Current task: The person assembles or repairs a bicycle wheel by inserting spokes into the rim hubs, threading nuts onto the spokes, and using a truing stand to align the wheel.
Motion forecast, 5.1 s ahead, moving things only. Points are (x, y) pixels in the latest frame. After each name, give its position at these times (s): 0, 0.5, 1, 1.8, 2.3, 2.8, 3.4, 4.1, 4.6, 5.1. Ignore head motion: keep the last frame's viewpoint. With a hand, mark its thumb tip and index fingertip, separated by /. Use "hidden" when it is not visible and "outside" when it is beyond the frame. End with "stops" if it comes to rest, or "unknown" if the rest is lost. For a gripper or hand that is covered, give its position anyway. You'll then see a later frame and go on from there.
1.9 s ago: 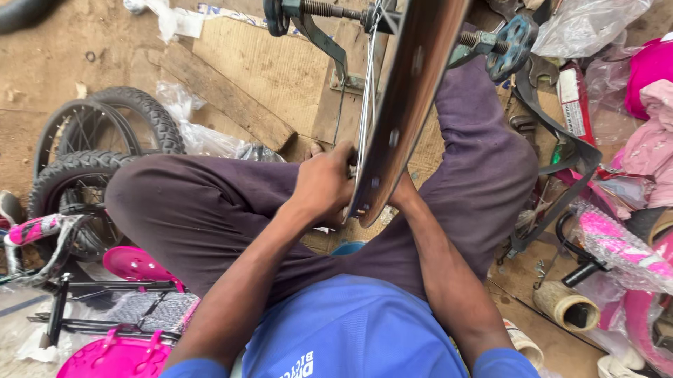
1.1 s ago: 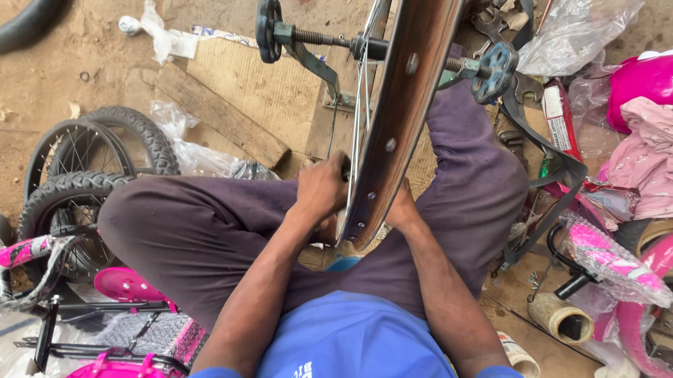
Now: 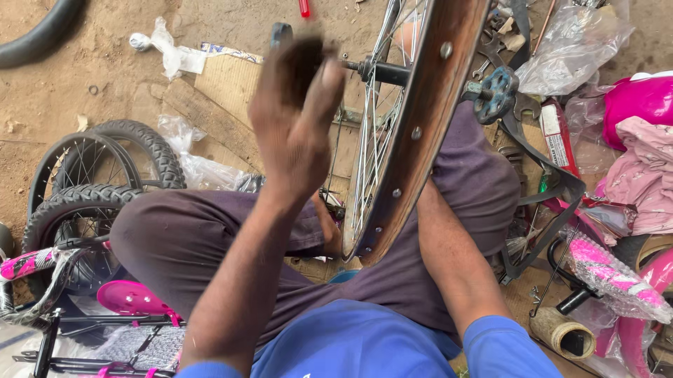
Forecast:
rusty spoked bicycle wheel: (412, 121) (433, 131) (416, 124) (412, 124) (411, 125) (416, 126) (412, 125) (405, 126) stops
left hand: (332, 74)/(327, 55) (454, 78)/(438, 33) (306, 181)/(313, 192) (341, 228)/(337, 212) (344, 233)/(345, 210) (346, 238)/(347, 211) (350, 240)/(348, 212) (351, 241)/(347, 213) (340, 272)/(341, 241) (368, 242)/(360, 227)
right hand: (394, 134)/(391, 130) (394, 134)/(392, 130) (390, 133)/(389, 129) (386, 134)/(385, 131) (386, 132)/(385, 129) (386, 133)/(387, 131) (386, 131)/(388, 127) (400, 127)/(396, 126) (397, 122)/(397, 127) (399, 121)/(396, 128)

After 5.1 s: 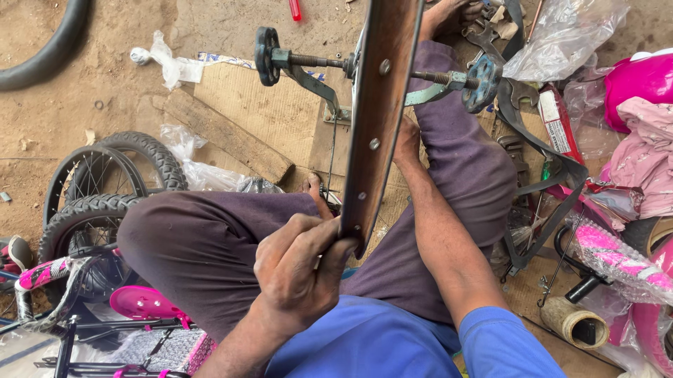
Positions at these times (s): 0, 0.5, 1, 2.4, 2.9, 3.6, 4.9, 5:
rusty spoked bicycle wheel: (379, 121) (378, 120) (355, 129) (350, 142) (343, 143) (354, 143) (361, 137) (360, 139)
round metal spoke wrench: hidden hidden (375, 162) hidden (367, 175) hidden hidden hidden
left hand: (351, 238)/(341, 224) (342, 243)/(344, 221) (332, 189)/(329, 184) (342, 197)/(334, 184) (338, 201)/(331, 189) (346, 201)/(341, 184) (330, 183)/(338, 176) (344, 187)/(340, 177)
right hand: (392, 121)/(389, 127) (387, 125)/(390, 126) (376, 165)/(376, 153) (356, 186)/(352, 179) (362, 173)/(359, 163) (354, 193)/(349, 182) (367, 169)/(360, 167) (359, 175)/(354, 176)

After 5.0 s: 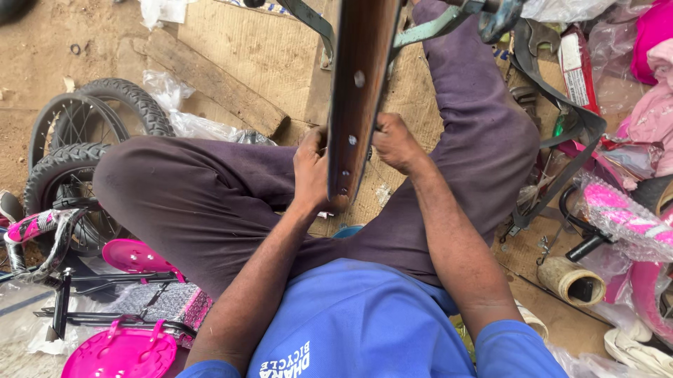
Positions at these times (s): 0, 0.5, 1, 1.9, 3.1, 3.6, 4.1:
rusty spoked bicycle wheel: (359, 86) (353, 87) (357, 86) (380, 75) (384, 74) (374, 72) (358, 70)
left hand: (341, 136)/(336, 127) (348, 152)/(339, 132) (341, 145)/(331, 131) (340, 157)/(336, 142) (330, 204)/(312, 115) unknown
right hand: (358, 127)/(352, 129) (361, 137)/(356, 130) (353, 130)/(354, 137) (344, 169)/(351, 167) (359, 173)/(356, 160) (345, 194)/(340, 170) (433, 129)/(444, 108)

